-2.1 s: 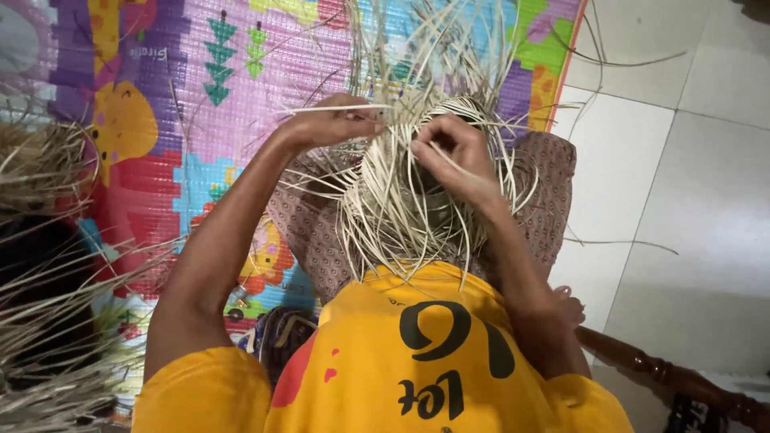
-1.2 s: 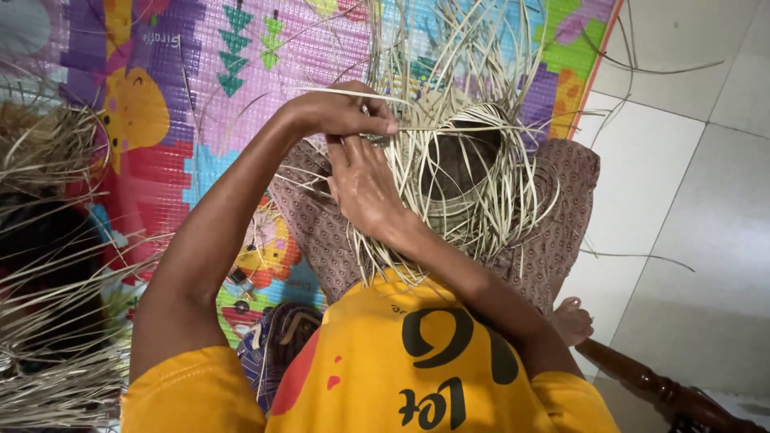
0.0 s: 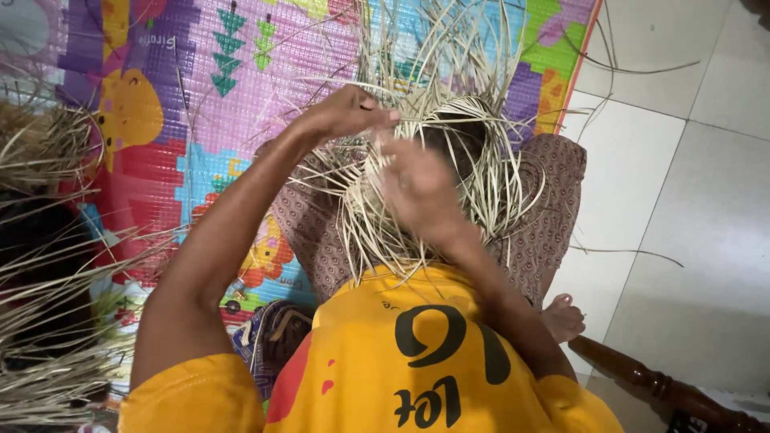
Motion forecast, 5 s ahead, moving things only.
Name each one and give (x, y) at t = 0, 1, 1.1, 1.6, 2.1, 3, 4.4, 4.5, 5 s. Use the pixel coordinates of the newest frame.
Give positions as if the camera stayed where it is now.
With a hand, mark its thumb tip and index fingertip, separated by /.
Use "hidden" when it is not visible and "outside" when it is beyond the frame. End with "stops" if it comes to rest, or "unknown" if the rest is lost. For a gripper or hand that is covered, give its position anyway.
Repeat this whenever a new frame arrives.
left hand: (392, 120)/(382, 126) (403, 124)/(382, 126) (400, 130)/(387, 130) (398, 128)/(382, 123) (403, 125)/(390, 116) (403, 123)/(375, 120) (411, 136)/(388, 96) (415, 125)/(382, 96) (413, 125)/(405, 128)
right hand: (390, 168)/(386, 171) (418, 127)/(422, 122) (424, 115)/(441, 108) (426, 103)/(430, 96) (400, 129)/(410, 119) (438, 45)/(446, 39) (417, 109)/(419, 112) (415, 136)/(416, 131) (418, 132)/(414, 124)

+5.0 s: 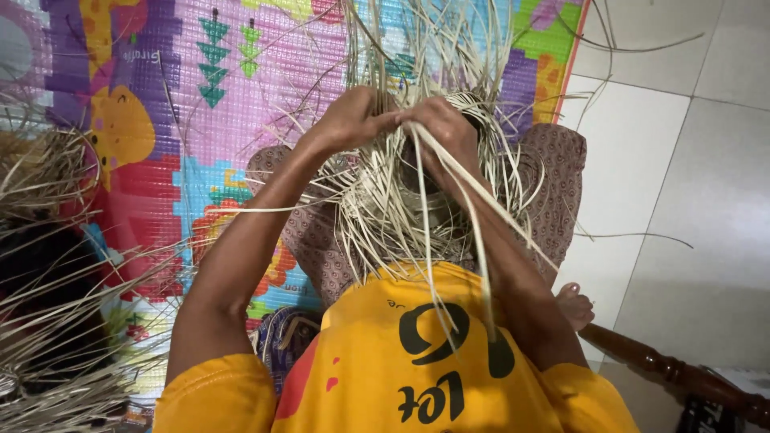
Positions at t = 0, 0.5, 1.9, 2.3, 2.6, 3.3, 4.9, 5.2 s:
left hand: (400, 120)/(393, 124) (407, 117)/(391, 119) (406, 120)/(396, 119) (410, 112)/(399, 122) (411, 117)/(396, 131) (408, 122)/(399, 92) (407, 115)/(402, 104) (407, 118)/(385, 72)
right hand: (406, 127)/(403, 120) (410, 124)/(412, 128) (420, 117)/(421, 109) (411, 136)/(410, 136) (416, 75)/(419, 72) (417, 85)/(421, 89) (434, 125)/(436, 122) (426, 60)/(428, 76)

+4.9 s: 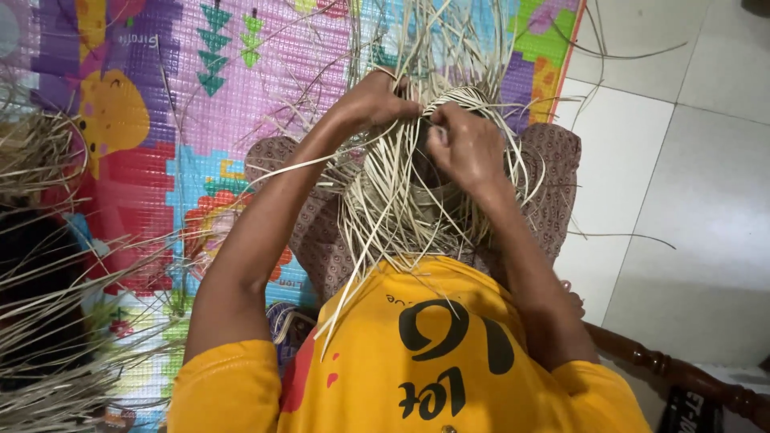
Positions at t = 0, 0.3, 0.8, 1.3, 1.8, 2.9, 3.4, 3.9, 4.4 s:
left hand: (416, 114)/(409, 103) (416, 117)/(394, 71) (415, 109)/(411, 117) (409, 94)/(402, 91) outside/(315, 29) (370, 113)/(364, 122) (371, 116)/(366, 125) (374, 99)/(369, 113) (375, 110)/(367, 125)
right hand: (441, 125)/(443, 122) (436, 60)/(437, 76) (428, 91)/(421, 91) (370, 193)/(367, 202) (424, 182)/(396, 181) (397, 186)/(384, 187) (415, 132)/(402, 127) (404, 160)/(380, 149) (435, 149)/(409, 140)

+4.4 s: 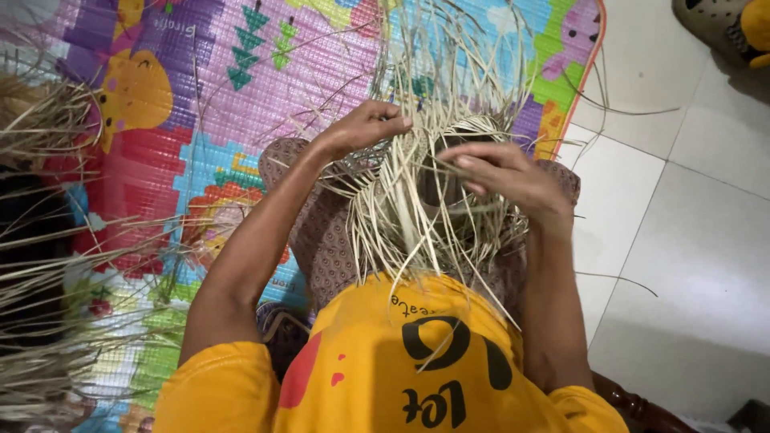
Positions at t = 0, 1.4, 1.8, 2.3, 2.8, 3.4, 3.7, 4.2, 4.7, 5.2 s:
left hand: (405, 123)/(395, 136) (392, 130)/(382, 140) (394, 130)/(386, 140) (391, 130)/(390, 135) (395, 132)/(393, 133) (394, 133)/(394, 130) (402, 126)/(399, 119) (402, 133)/(399, 121) (401, 128)/(401, 107) (400, 132)/(403, 122)
right hand: (462, 166)/(438, 154) (427, 166)/(428, 150) (421, 120)/(422, 124) (406, 136)/(409, 129) (409, 129)/(410, 128) (408, 127)/(409, 128) (406, 126)/(404, 122) (404, 135)/(404, 109) (405, 140)/(404, 138) (401, 124)/(411, 117)

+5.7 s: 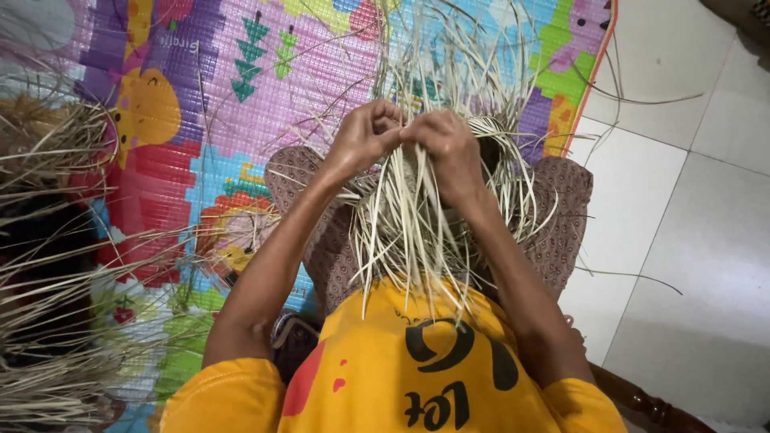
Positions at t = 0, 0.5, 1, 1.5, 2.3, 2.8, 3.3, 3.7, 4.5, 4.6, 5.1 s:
left hand: (403, 134)/(402, 123) (399, 136)/(401, 127) (406, 134)/(398, 143) (400, 134)/(397, 140) (406, 133)/(403, 132) (405, 128)/(404, 122) (415, 129)/(410, 133) (417, 129)/(402, 134) (411, 138)/(404, 131) (418, 132)/(411, 130) (407, 134)/(408, 133)
right hand: (407, 141)/(409, 142) (410, 132)/(410, 116) (424, 151)/(417, 137) (419, 146)/(416, 135) (416, 123)/(418, 111) (418, 136)/(422, 129) (428, 126)/(421, 120) (420, 120)/(431, 127) (423, 101)/(426, 99) (423, 107)/(432, 100) (423, 131)/(432, 128)

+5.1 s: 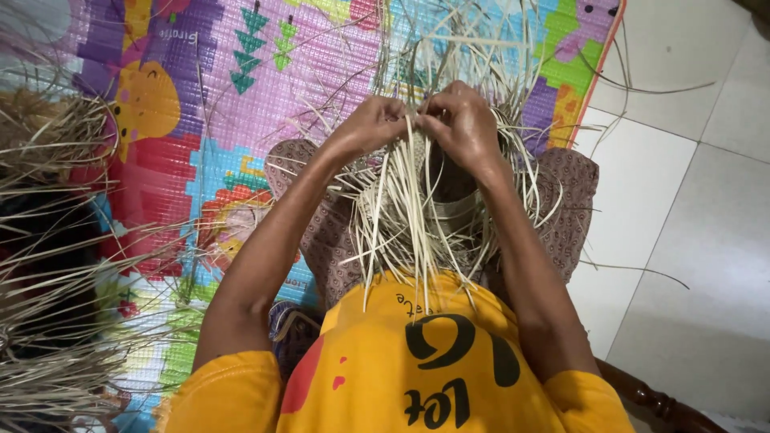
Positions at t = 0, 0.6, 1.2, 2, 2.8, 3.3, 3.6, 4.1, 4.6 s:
left hand: (405, 126)/(406, 124) (407, 124)/(402, 132) (407, 124)/(400, 126) (418, 123)/(410, 124) (417, 126)/(413, 131) (417, 121)/(412, 128) (422, 114)/(411, 113) outside (423, 127)/(397, 125)
right hand: (422, 122)/(431, 119) (421, 134)/(428, 122) (422, 127)/(431, 124) (424, 124)/(431, 113) (424, 85)/(425, 92) (421, 150)/(417, 136) (400, 187)/(371, 185) (415, 254)/(379, 244) (374, 228)/(374, 209)

